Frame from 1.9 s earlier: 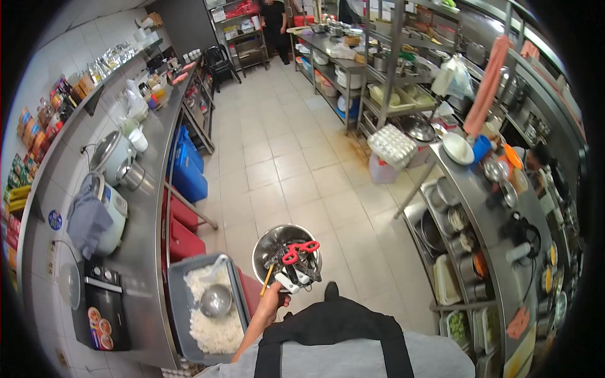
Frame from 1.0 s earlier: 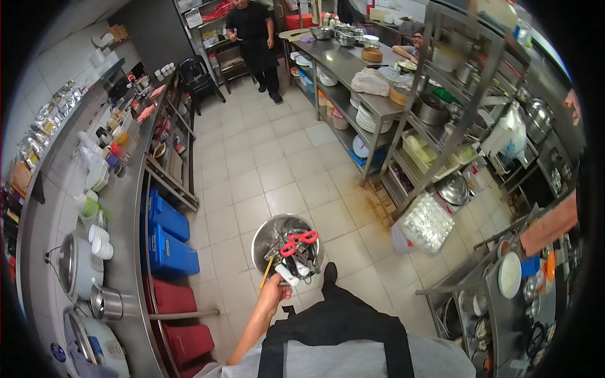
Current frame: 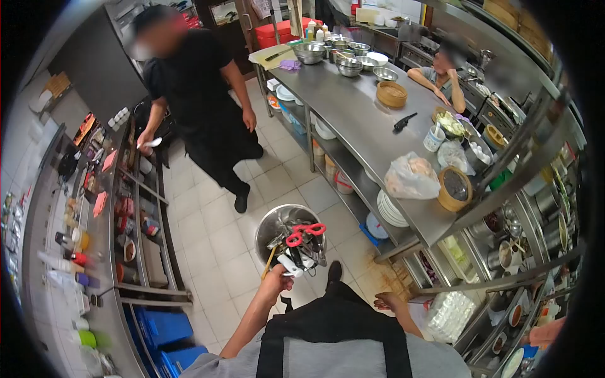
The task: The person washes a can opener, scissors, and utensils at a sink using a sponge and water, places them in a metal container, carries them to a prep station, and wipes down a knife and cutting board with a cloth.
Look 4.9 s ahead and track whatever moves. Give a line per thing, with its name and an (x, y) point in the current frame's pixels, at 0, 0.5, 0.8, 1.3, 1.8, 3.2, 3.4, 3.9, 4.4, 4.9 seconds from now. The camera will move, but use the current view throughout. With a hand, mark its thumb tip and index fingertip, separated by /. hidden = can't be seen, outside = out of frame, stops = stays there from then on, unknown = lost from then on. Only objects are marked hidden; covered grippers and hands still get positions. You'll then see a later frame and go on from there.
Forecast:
metal container of utensils with red scissors: (290, 238) (288, 164) (275, 131) (271, 79) (232, 74) (258, 36) (259, 37) (260, 36) (260, 35) (284, 28)
purple cloth: (289, 65) (289, 65) (289, 65) (289, 65) (288, 63) (295, 46) (299, 48) (294, 43) (290, 44) (278, 47)
left hand: (284, 265)/(292, 272) (283, 182)/(290, 188) (270, 145)/(275, 149) (261, 86)/(263, 88) (226, 81)/(229, 83) (250, 39)/(252, 42) (251, 40)/(251, 42) (252, 39)/(252, 41) (252, 38)/(252, 39) (279, 30)/(280, 33)
right hand: (376, 295)/(374, 297) (310, 128)/(305, 130) (281, 112)/(282, 115) (283, 76)/(281, 77) (281, 67)/(281, 60) (299, 37)/(302, 36) (296, 44)/(298, 43) (295, 37)/(296, 38) (283, 43)/(284, 44) (268, 51)/(273, 48)

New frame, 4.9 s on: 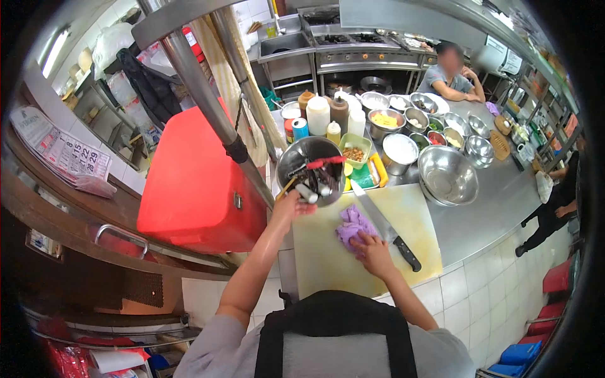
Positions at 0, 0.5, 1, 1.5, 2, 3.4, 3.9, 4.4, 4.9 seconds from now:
purple cloth: (355, 228) (355, 228) (351, 248) (356, 268) (361, 278) (364, 258) (422, 255) (450, 236) (466, 238)
left hand: (298, 191)/(307, 192) (311, 208)/(309, 205) (320, 253)/(324, 245) (337, 289)/(337, 289) (338, 327)/(337, 328) (373, 267)/(361, 261) (398, 280)/(396, 270) (381, 281)/(381, 279) (391, 238)/(391, 235)
right hand: (358, 256)/(353, 241) (357, 252)/(353, 240) (357, 269)/(347, 262) (363, 291)/(364, 286) (359, 334)/(358, 329) (417, 258)/(411, 244) (425, 257)/(412, 251) (446, 243)/(447, 228) (462, 240)/(467, 228)

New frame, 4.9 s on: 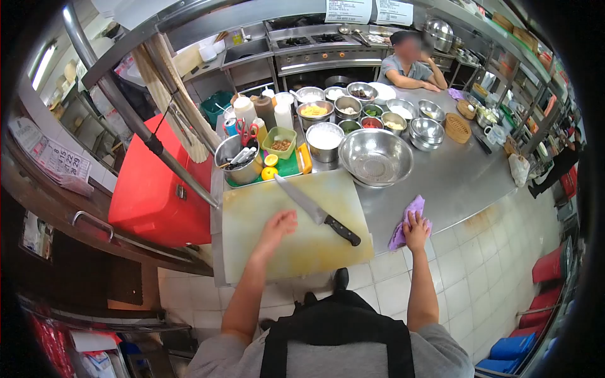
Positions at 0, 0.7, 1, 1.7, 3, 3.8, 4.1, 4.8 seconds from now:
purple cloth: (409, 223) (408, 200) (407, 198) (375, 199) (400, 210) (385, 216) (297, 192) (356, 188)
light green plastic tub of brown food: (280, 143) (285, 138) (282, 141) (273, 187) (257, 232) stops
yellow-handled knife: (303, 151) (303, 151) (303, 151) (303, 151) (302, 150) (271, 178) (282, 198) (245, 218)
left hand: (290, 216)/(295, 214) (284, 148)/(283, 152) (280, 166)/(280, 171) (269, 215)/(265, 221) (303, 160)/(298, 152) (268, 191)/(262, 177) (252, 223)/(259, 200) (220, 241)/(223, 224)
right hand: (404, 225)/(410, 213) (404, 203)/(408, 190) (407, 199)/(411, 188) (306, 189)/(307, 176) (391, 223)/(402, 211) (391, 209)/(389, 204) (298, 217)/(296, 179) (366, 193)/(368, 181)

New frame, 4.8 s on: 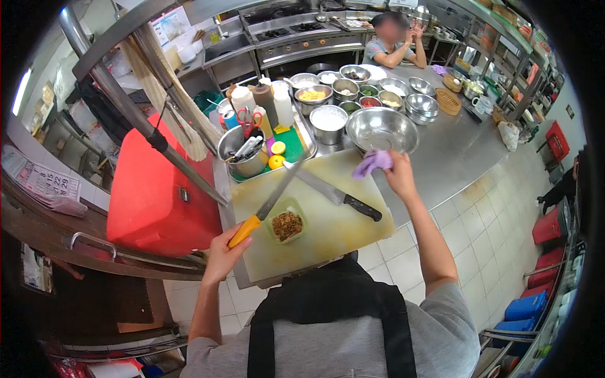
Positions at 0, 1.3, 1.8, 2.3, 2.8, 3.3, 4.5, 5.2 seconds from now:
purple cloth: (373, 163) (322, 209) (319, 181) (311, 175) (310, 163) (337, 142) (344, 214) (393, 158)
yellow-handled knife: (267, 208) (288, 159) (323, 160) (312, 160) (304, 156) (298, 155) (344, 173) (323, 199)
left hand: (249, 236)/(248, 217) (268, 193)/(285, 199) (296, 194)/(309, 203) (289, 193)/(301, 203) (279, 188)/(293, 195) (287, 196)/(277, 177) (308, 215)/(299, 196) (289, 235)/(257, 199)
right hand: (385, 166)/(384, 155) (332, 208)/(329, 194) (328, 188)/(330, 176) (321, 185)/(322, 176) (317, 160)/(321, 153) (332, 154)/(334, 147) (342, 175)/(350, 174) (390, 130)/(394, 127)

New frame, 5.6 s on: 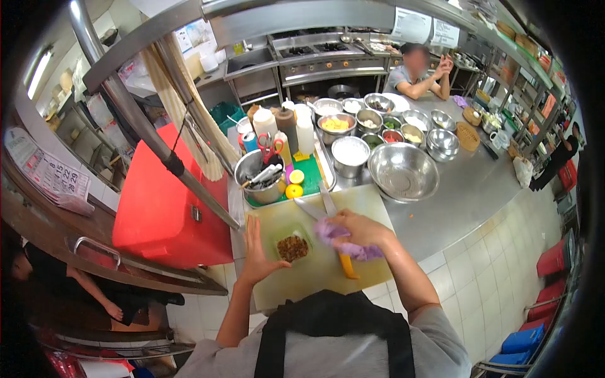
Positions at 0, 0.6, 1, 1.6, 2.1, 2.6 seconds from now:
purple cloth: (342, 238) (336, 240) (344, 240) (366, 244) stops
light green plastic tub of brown food: (291, 245) (293, 236) (314, 156) (319, 165) stops
left hand: (291, 267)/(256, 219) (293, 250)/(290, 246) (321, 169)/(317, 164) (425, 228)/(423, 227) (516, 251)/(518, 250) (536, 220)/(535, 219)
right hand: (335, 242)/(330, 222) (332, 252)/(328, 242) (369, 241)/(371, 230) (466, 258)/(469, 254) (491, 282)/(492, 277) (535, 238)/(533, 235)

